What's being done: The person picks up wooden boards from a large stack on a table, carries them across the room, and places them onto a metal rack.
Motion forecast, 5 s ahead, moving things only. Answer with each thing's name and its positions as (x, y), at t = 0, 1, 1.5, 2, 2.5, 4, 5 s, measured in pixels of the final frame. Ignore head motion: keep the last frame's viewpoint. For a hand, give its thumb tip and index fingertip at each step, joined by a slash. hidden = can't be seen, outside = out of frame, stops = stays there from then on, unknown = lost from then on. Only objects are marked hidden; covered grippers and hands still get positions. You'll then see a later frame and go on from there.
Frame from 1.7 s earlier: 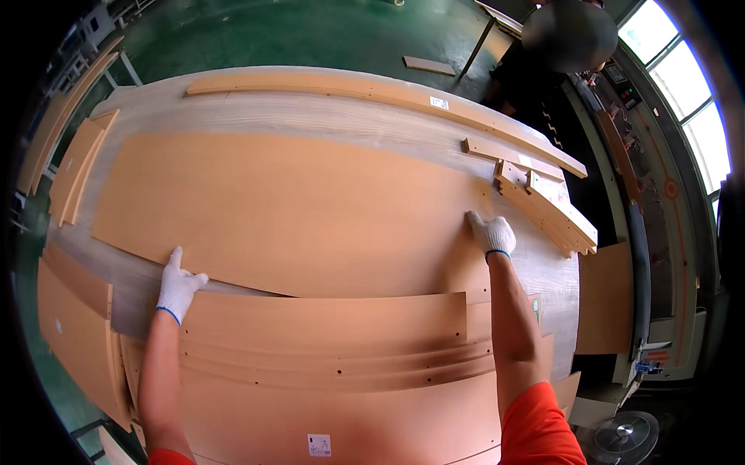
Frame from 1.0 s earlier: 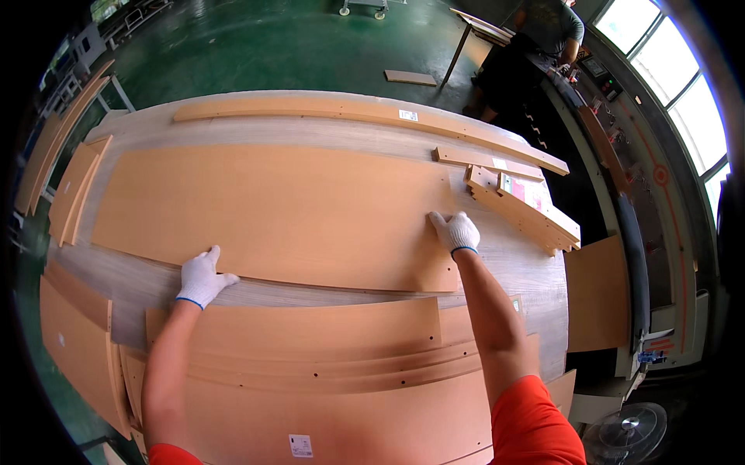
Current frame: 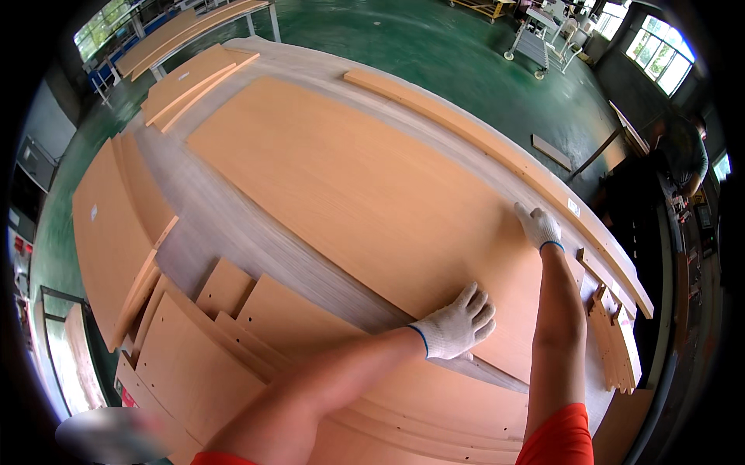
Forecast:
large wide wooden board: (367, 203) (71, 243) hidden hidden hidden hidden hidden
left hand: (469, 352)/(490, 318) (432, 291)/(408, 248) (309, 233)/(338, 221) (289, 297)/(333, 297) (289, 449)/(341, 461) unknown
right hand: (514, 206)/(528, 223) (585, 273)/(614, 283) (532, 448)/(591, 459) unknown

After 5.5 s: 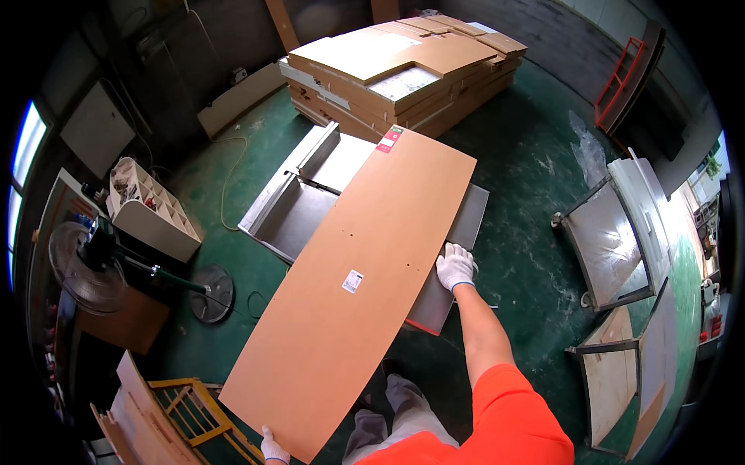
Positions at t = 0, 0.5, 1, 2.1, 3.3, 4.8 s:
large wide wooden board: (357, 270) (350, 301) (370, 283) (412, 250) (411, 237) (411, 237)
long narrow wooden board with red label: outside outside outside outside outside (317, 457)
left hand: (263, 426)/(273, 427) (238, 434)/(248, 437) (226, 383)/(233, 388) (297, 375)/(308, 381) outside outside
right hand: (441, 258)/(449, 245) (422, 329)/(438, 315) (436, 349)/(452, 337) (492, 306)/(505, 292) outside/(356, 457) outside

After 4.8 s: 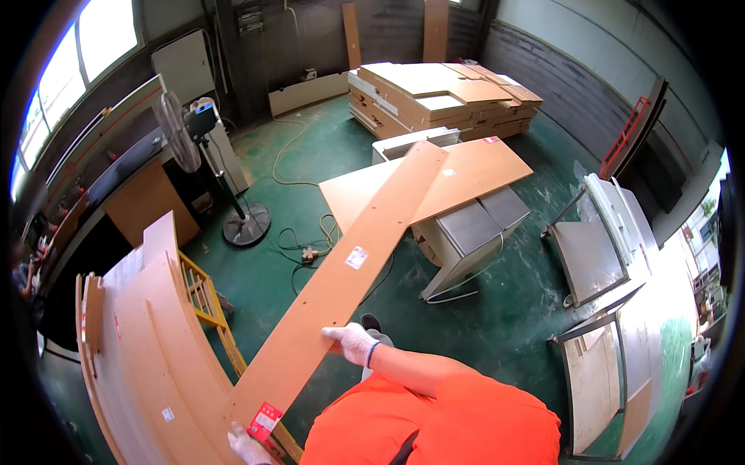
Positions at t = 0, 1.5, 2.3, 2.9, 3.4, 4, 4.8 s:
long narrow wooden board with red label: (343, 279) (454, 192) stops
medium wooden board with white label: (163, 401) (163, 401) (163, 401) (163, 401) (175, 422) (200, 387) (353, 209)
left hand: (236, 418)/(240, 422) (359, 246)/(355, 253) (358, 390)/(367, 394) (259, 456)/(256, 459) (197, 457)/outside (243, 427)/(216, 437) (301, 241)/(293, 257)
right hand: (326, 328)/(323, 325) (440, 220)/(445, 223) (356, 269)/(357, 265) (346, 333)/(346, 325) (290, 380)/(295, 371) (252, 419)/(256, 416) (340, 287)/(339, 287)

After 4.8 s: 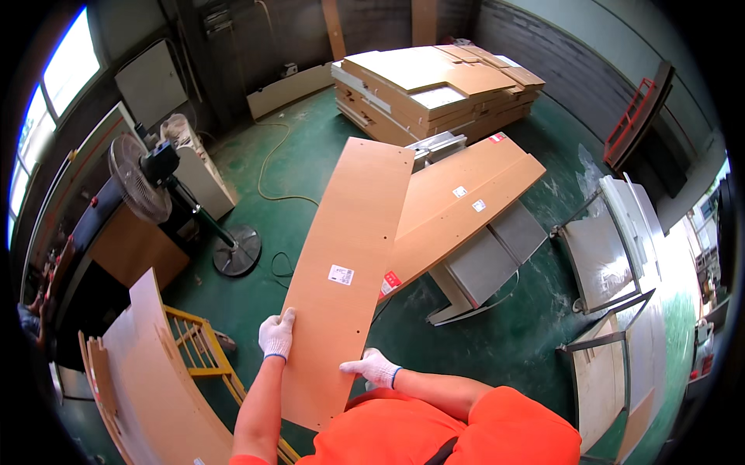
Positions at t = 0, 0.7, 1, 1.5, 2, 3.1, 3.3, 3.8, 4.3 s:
long narrow wooden board with red label: (466, 217) (466, 216) (470, 219) (470, 216) (471, 221) (463, 227) (464, 224) (466, 227) (452, 210)
medium wooden board with white label: (346, 267) (416, 202) (425, 203) (428, 203) (429, 205) (422, 201) (415, 205) (418, 205) (410, 196)
left hand: (291, 312)/(285, 326) (377, 198)/(363, 204) (385, 207)/(378, 204) (382, 209)/(386, 201) (371, 211)/(377, 210) (343, 221)/(347, 219) (334, 226)/(339, 223) (336, 226)/(342, 222) (333, 271)/(343, 283)
right hand: (341, 366)/(339, 360) (399, 282)/(424, 292) (391, 288)/(402, 300) (383, 288)/(395, 299) (387, 301)/(387, 307) (373, 304)/(380, 310) (370, 307)/(376, 311) (369, 306)/(374, 316) (433, 394)/(425, 406)

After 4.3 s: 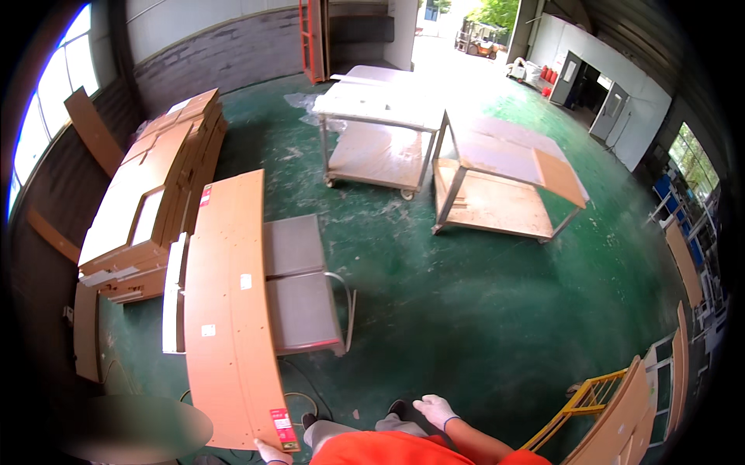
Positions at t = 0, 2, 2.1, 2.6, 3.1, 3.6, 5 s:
medium wooden board with white label: (212, 329) (208, 343) stops
bunch of small white boards: hidden (394, 104) (400, 99) (245, 140) (221, 208) (213, 212) (214, 214)
left hand: (258, 435)/(273, 428) (363, 235)/(361, 252) (346, 235)/(344, 251) (273, 225)/(278, 230) (263, 216)/(272, 226) (264, 214)/(272, 227) (268, 215)/(281, 231)
right hand: (416, 403)/(425, 411) (407, 117)/(410, 113) (405, 113)/(407, 109) (268, 141)/(259, 138) (233, 205)/(221, 212) (211, 217)/(204, 223) (227, 222)/(203, 223)

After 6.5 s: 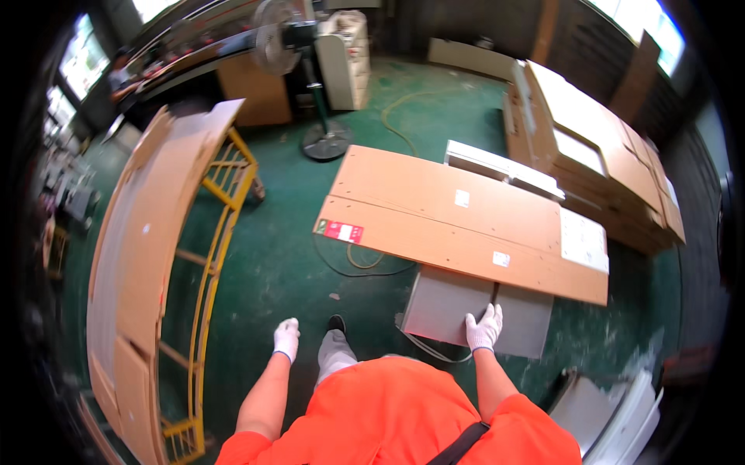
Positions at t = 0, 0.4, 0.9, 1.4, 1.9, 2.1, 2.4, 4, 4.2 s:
large wide wooden board: (606, 240) (606, 240) (610, 248) (608, 242) (604, 236) (601, 238) (591, 224) (594, 238) (588, 227)
long narrow wooden board with red label: (480, 253) (483, 263) (479, 276) (480, 282) (476, 280) (461, 274) (442, 253) (446, 250) (444, 246)
medium wooden board with white label: (456, 200) (460, 205) (457, 210) (459, 216) (455, 215) (440, 207) (423, 187) stops
bunch of small white boards: (583, 241) (583, 241) (584, 237) (583, 236) (579, 231) (574, 228) (562, 219) (569, 226) (562, 215)
white plastic packing strap: (433, 352) (433, 352) (433, 352) (433, 352) (433, 352) (433, 352) (433, 352) (468, 366) (564, 381)
left hand: (298, 319)/(298, 321) (330, 208)/(335, 218) (337, 193)/(340, 206) (337, 195)/(343, 209) (333, 195)/(335, 212) (320, 189)/(324, 205) (303, 173)/(308, 190) stops
right hand: (471, 319)/(493, 307) (475, 352)/(478, 368) (481, 282)/(480, 286) (480, 286)/(479, 291) (475, 285)/(476, 288) (459, 282)/(459, 285) (434, 265)/(433, 272) (492, 384)/(485, 377) (631, 435)/(639, 435)

